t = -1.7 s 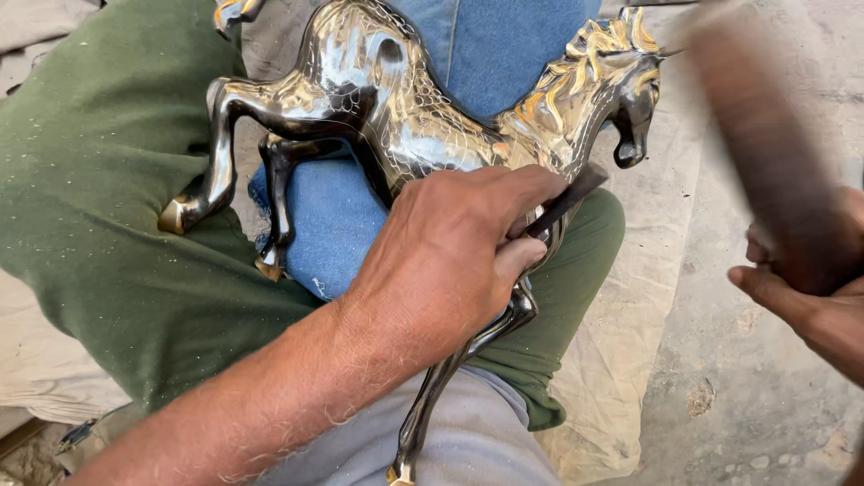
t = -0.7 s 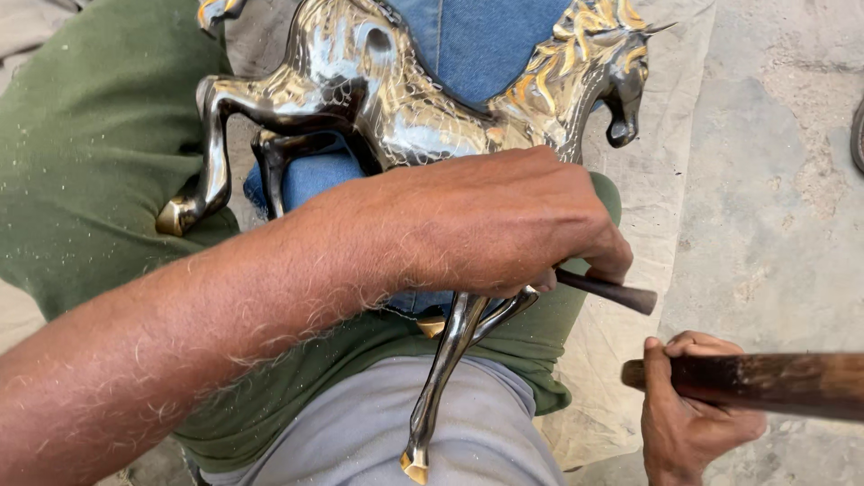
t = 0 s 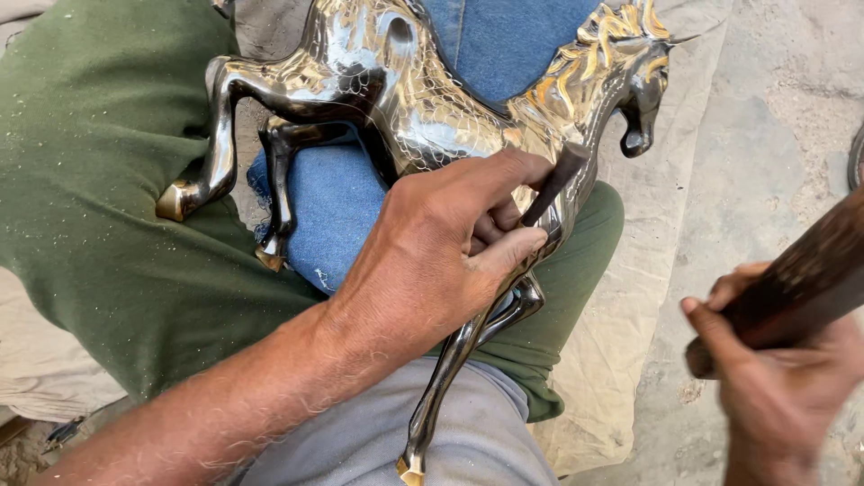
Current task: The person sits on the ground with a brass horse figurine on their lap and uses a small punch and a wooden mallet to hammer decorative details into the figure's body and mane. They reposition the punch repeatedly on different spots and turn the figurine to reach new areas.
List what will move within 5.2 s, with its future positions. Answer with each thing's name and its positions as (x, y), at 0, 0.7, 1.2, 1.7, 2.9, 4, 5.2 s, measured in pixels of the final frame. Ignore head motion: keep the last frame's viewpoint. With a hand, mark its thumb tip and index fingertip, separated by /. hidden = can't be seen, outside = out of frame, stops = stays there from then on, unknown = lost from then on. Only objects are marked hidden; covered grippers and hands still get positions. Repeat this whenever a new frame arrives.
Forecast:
small metal punch: (551, 189) (552, 185) (540, 189) (551, 201) (482, 196) (529, 156) (624, 205)
wooden mallet stick: (790, 294) (711, 145) (700, 109) (812, 282) (611, 305) (838, 27) (737, 290)
left hand: (539, 243)/(546, 170) (535, 241)/(540, 168) (533, 242)/(531, 169) (540, 250)/(550, 178) (491, 243)/(492, 171) (542, 200)/(526, 141) (581, 235)/(648, 175)
right hand: (704, 309)/(741, 288) (765, 186)/(787, 147) (759, 191)/(774, 173) (764, 236)/(784, 227) (573, 319)/(590, 306) (741, 151)/(774, 146) (677, 308)/(708, 279)

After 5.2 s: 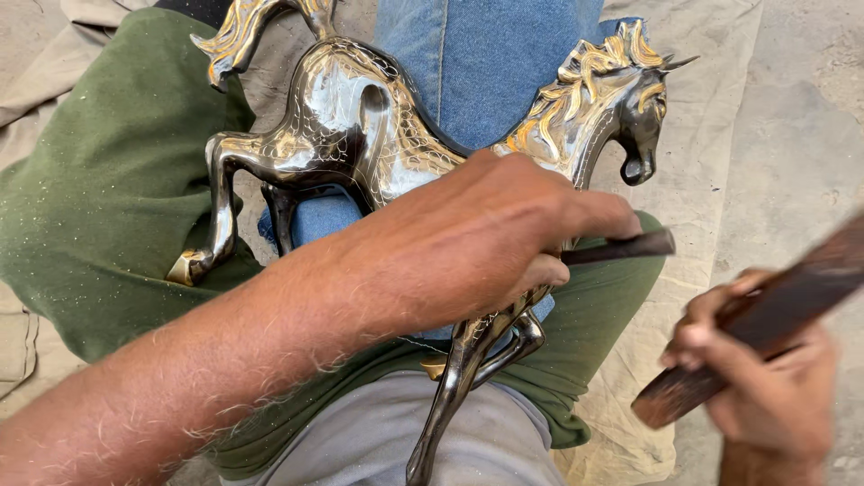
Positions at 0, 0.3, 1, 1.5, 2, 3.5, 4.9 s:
brass horse figurine: (425, 173) (425, 173) (425, 173) (425, 173) (425, 173) (417, 223) (383, 297)
small metal punch: (614, 250) (618, 267) (583, 214) (397, 285) (564, 482) (267, 69) (275, 122)
wooden mallet stick: (769, 317) (710, 329) (790, 358) (656, 296) (621, 294) (508, 310) (707, 304)
left hand: (572, 281)/(637, 219) (564, 285)/(633, 247) (558, 265)/(596, 190) (427, 345)/(412, 281) outside/(556, 470) (272, 98)/(264, 76) (269, 142)/(259, 127)
right hand: (701, 336)/(736, 304) (614, 382)/(643, 368) (727, 286)/(761, 301) (620, 302)/(626, 294) (591, 291)/(599, 285) (468, 343)/(500, 324) (580, 290)/(609, 281)

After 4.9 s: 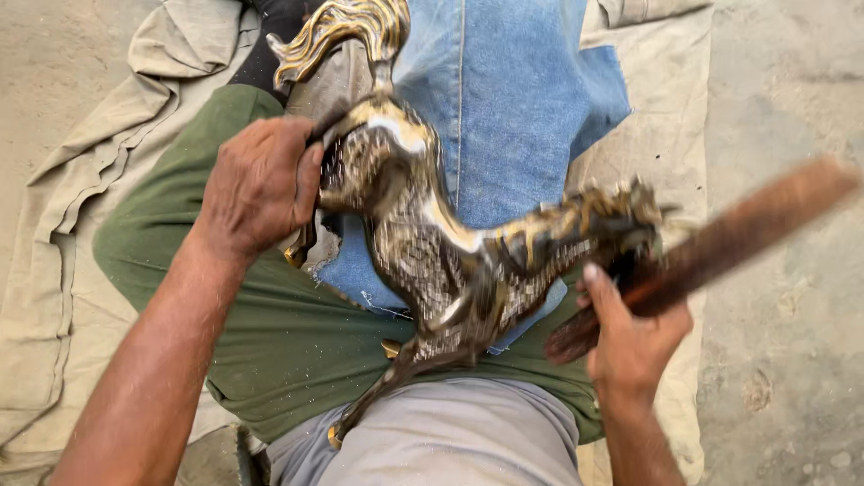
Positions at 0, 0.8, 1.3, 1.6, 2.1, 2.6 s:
brass horse figurine: (425, 257) (429, 292) (446, 286) (475, 293) stops
small metal punch: (324, 128) (327, 318) (376, 341) (531, 203) (584, 246) (635, 296)
wooden mallet stick: (702, 259) (586, 43) (679, 71) (789, 216) (756, 344) (758, 406)
left hand: (318, 145)/(311, 132) (342, 326)/(327, 314) (357, 336)/(351, 298) (519, 258)/(519, 220) (548, 271)/(588, 232) (611, 277)/(630, 286)
right hand: (590, 263)/(614, 253) (534, 112)/(558, 93) (591, 134)/(615, 108) (702, 223)/(715, 223) (666, 375)/(680, 328) (629, 400)/(657, 390)

